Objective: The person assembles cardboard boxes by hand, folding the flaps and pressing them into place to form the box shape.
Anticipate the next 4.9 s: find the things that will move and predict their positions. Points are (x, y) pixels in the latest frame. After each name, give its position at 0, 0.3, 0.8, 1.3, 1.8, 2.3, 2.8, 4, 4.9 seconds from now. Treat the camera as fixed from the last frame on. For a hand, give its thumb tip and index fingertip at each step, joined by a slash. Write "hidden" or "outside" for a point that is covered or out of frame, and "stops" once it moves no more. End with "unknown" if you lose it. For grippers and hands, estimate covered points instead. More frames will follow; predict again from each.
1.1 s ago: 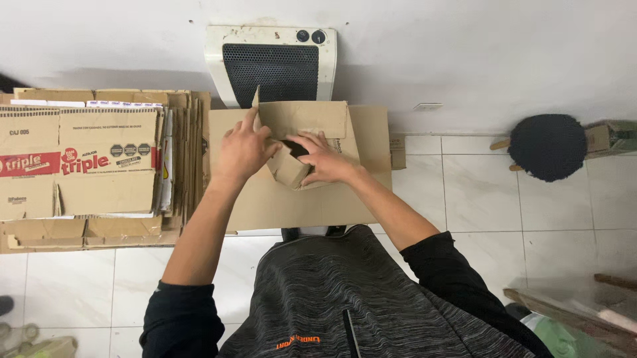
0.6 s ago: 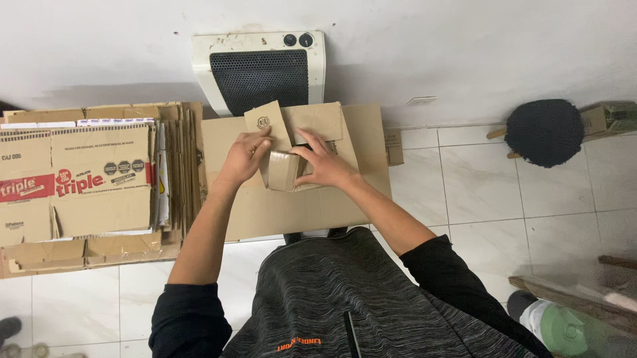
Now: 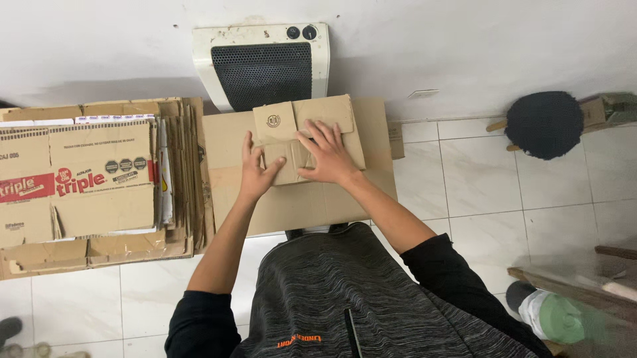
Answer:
left hand: (284, 160)/(269, 155) (284, 160)/(264, 141) (256, 141)/(256, 135) (287, 167)/(264, 136) (282, 156)/(297, 137) (283, 149)/(294, 121) (264, 159)/(252, 138) (299, 161)/(287, 139) (291, 165)/(274, 150)
right hand: (300, 173)/(295, 133) (314, 144)/(318, 127) (367, 130)/(372, 130) (351, 147)/(371, 146) (351, 163)/(367, 150) (340, 163)/(349, 144) (333, 132)/(324, 105) (309, 196)/(303, 176) (332, 165)/(359, 143)

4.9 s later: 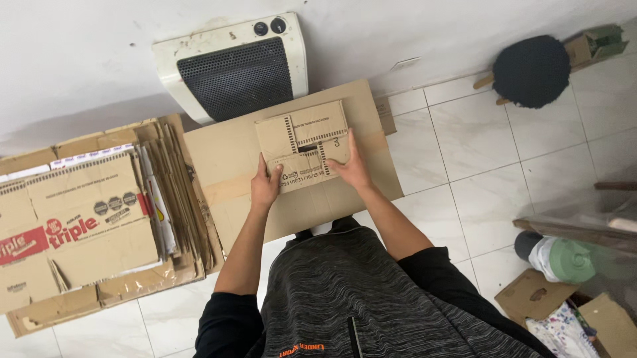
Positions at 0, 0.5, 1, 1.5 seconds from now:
small brown cardboard box: (305, 144) (342, 135) (459, 122) (390, 126)
left hand: (282, 166)/(262, 153) (316, 161)/(293, 146) (440, 135)/(419, 124) (373, 142)/(360, 138)
right hand: (325, 159)/(348, 130) (373, 151)/(389, 133) (483, 135)/(494, 120) (419, 133)/(420, 120)

